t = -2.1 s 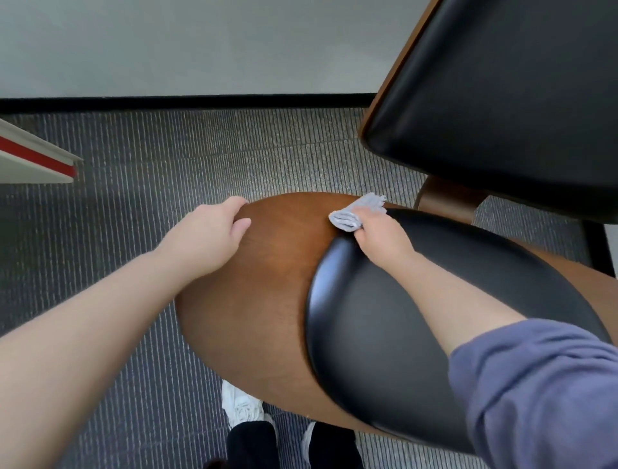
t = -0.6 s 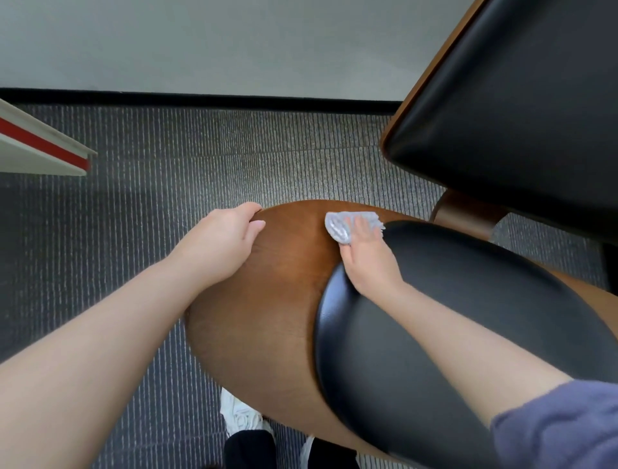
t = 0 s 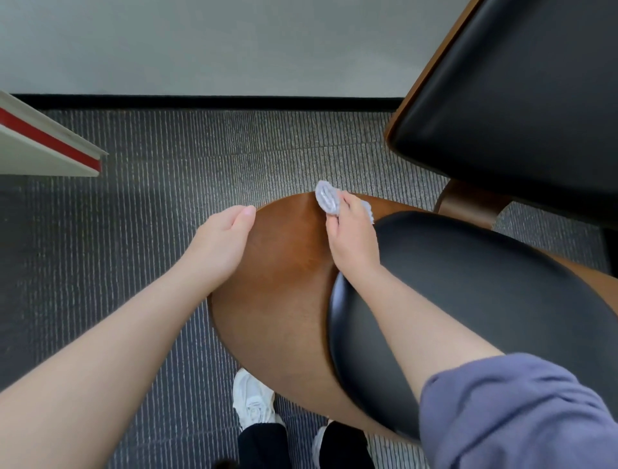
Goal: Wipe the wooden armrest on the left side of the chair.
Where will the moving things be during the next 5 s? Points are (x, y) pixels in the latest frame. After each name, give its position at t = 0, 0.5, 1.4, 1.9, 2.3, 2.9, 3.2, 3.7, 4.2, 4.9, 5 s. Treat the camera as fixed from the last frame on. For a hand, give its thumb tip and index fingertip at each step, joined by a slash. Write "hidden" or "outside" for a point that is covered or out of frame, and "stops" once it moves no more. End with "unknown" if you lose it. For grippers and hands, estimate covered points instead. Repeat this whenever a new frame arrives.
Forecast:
crumpled pale blue cleaning cloth: (334, 200) (283, 215) (348, 207) (326, 208) (262, 237) (333, 207) (330, 216) (305, 259) (287, 216) (260, 269) (285, 270)
left hand: (248, 203)/(252, 227) (241, 204)/(248, 229) (242, 204)/(237, 235) (242, 206)/(237, 237) (232, 195)/(257, 224) (234, 206)/(242, 241) (238, 205)/(240, 244) (240, 206)/(234, 244) (237, 211)/(246, 227) (240, 212)/(253, 222) (239, 212)/(253, 228)
right hand: (331, 211)/(332, 193) (288, 221)/(275, 212) (371, 216)/(355, 213) (340, 222)/(332, 218) (277, 262)/(263, 248) (344, 226)/(338, 209) (335, 233)/(332, 225) (312, 269)/(306, 279) (291, 223)/(288, 230) (256, 269)/(256, 251) (284, 269)/(284, 255)

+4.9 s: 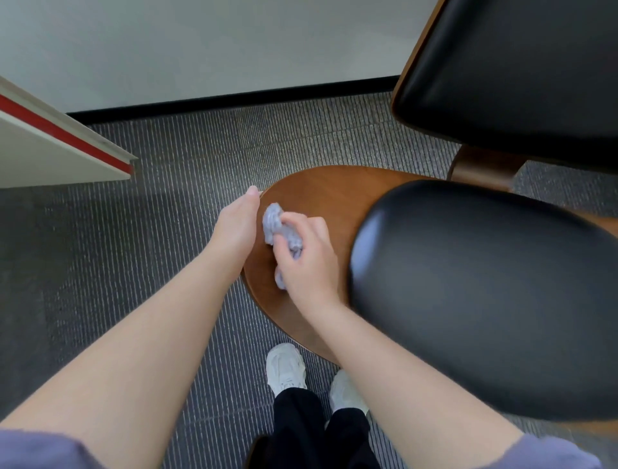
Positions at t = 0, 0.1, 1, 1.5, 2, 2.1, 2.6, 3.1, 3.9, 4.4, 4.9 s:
crumpled pale blue cleaning cloth: (281, 235) (304, 237) (321, 214) (292, 235) (331, 237) (321, 228) (310, 264) (299, 274) (344, 315) (278, 273) (355, 346)
left hand: (259, 184)/(271, 196) (258, 183)/(272, 201) (284, 174)/(289, 191) (291, 177)/(293, 183) (299, 176)/(294, 182) (298, 174)/(291, 181) (301, 172)/(296, 173) (301, 173)/(295, 178) (301, 173)/(294, 176) (301, 174)/(294, 173) (302, 174)/(293, 170)
right hand: (278, 235)/(276, 219) (303, 236)/(302, 224) (328, 212)/(330, 209) (290, 243)/(296, 229) (331, 243)/(335, 235) (321, 236)/(324, 227) (311, 272)/(313, 262) (295, 283)/(297, 271) (344, 331)/(343, 323) (280, 289)/(272, 279) (358, 358)/(356, 343)

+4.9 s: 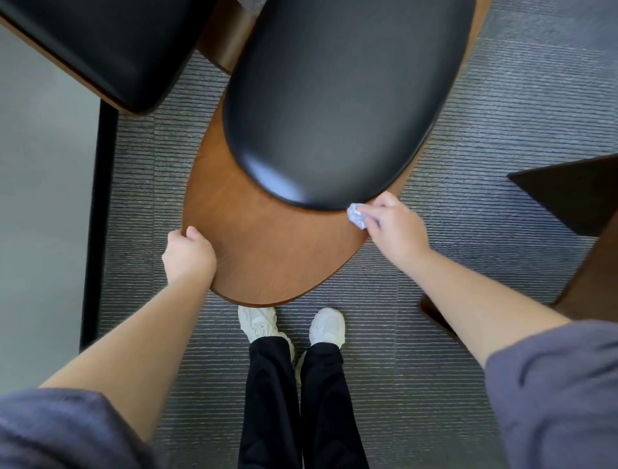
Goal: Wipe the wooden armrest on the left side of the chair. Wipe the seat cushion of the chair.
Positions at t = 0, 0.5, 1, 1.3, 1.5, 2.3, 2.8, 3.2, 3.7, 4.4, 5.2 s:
crumpled pale blue cleaning cloth: (357, 216) (352, 221) (292, 260) (255, 281) (236, 252) (194, 212) (248, 250) (356, 220) (409, 178) (353, 141) (233, 137)
left hand: (185, 228)/(180, 233) (185, 228)/(180, 233) (184, 228)/(181, 231) (187, 230)/(191, 231) (184, 220)/(195, 225) (186, 214)/(201, 217) (205, 230)/(190, 213) (246, 233)/(219, 189) (320, 187)/(273, 156) (289, 183)/(264, 164) (270, 188)/(224, 152)
right hand: (367, 216)/(355, 214) (360, 221)/(358, 226) (304, 263)/(299, 269) (268, 280)/(254, 284) (249, 248)/(240, 253) (204, 212)/(208, 220) (252, 247)/(253, 259) (361, 216)/(352, 215) (419, 175)/(406, 174) (358, 134)/(348, 139) (236, 127)/(230, 137)

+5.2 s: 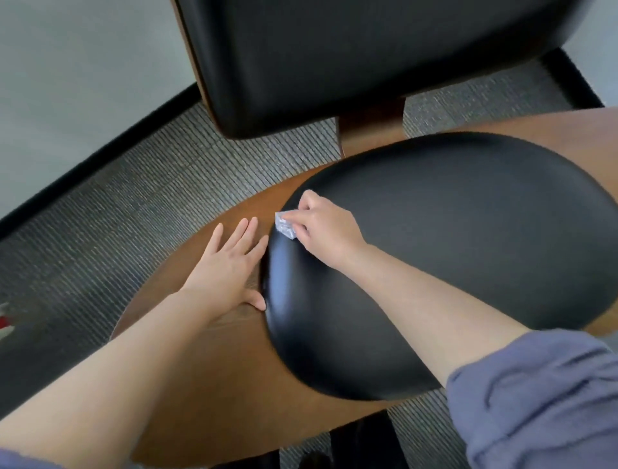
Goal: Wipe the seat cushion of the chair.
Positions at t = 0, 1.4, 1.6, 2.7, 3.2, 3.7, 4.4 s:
crumpled pale blue cleaning cloth: (286, 224) (288, 197) (277, 214) (270, 324) (325, 376) (316, 330) (339, 184)
left hand: (270, 298)/(267, 226) (267, 298)/(257, 222) (268, 296)/(231, 219) (250, 338)/(236, 256) (284, 346)/(262, 260) (291, 344)/(262, 257) (287, 346)/(273, 243)
right hand: (295, 222)/(284, 220) (298, 193)/(296, 201) (284, 205)/(280, 211) (288, 321)/(273, 329) (348, 369)/(336, 388) (331, 323)/(312, 331) (354, 184)/(345, 177)

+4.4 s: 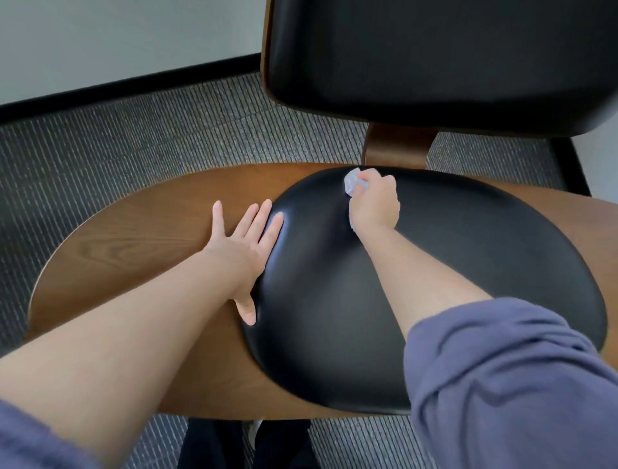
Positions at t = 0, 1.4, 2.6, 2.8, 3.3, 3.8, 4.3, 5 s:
crumpled pale blue cleaning cloth: (354, 183) (295, 245) (290, 340) (350, 350) (351, 371) (342, 339) (382, 292) (372, 244)
left hand: (251, 318)/(274, 212) (255, 321)/(279, 211) (258, 314)/(292, 234) (257, 320)/(297, 235) (282, 331)/(301, 234) (285, 332)/(301, 236) (310, 308)/(319, 209) (315, 309)/(319, 205)
right hand: (368, 187)/(362, 179) (305, 256)/(295, 240) (301, 357)/(292, 343) (357, 365)/(349, 352) (357, 388)/(349, 365) (354, 347)/(344, 330) (397, 302)/(389, 290) (387, 246)/(375, 238)

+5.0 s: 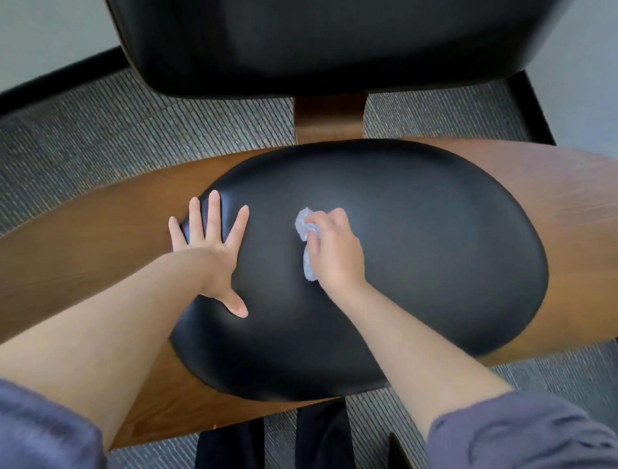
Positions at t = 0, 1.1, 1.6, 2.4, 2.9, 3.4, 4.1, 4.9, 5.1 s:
crumpled pale blue cleaning cloth: (307, 233) (262, 170) (339, 156) (365, 152) (324, 187) (326, 209) (327, 255) (343, 289) (350, 303)
left hand: (251, 313)/(238, 205) (248, 314)/(235, 208) (246, 316)/(235, 210) (247, 314)/(235, 207) (249, 314)/(234, 207) (251, 314)/(236, 205) (251, 313)/(238, 205) (279, 338)/(282, 235) (277, 340)/(281, 237)
right hand: (322, 233)/(310, 227) (271, 160)/(271, 162) (352, 164)/(344, 158) (376, 148)/(373, 146) (330, 189)/(335, 197) (339, 216)/(330, 212) (336, 261)/(323, 262) (343, 301)/(332, 297) (333, 307)/(335, 325)

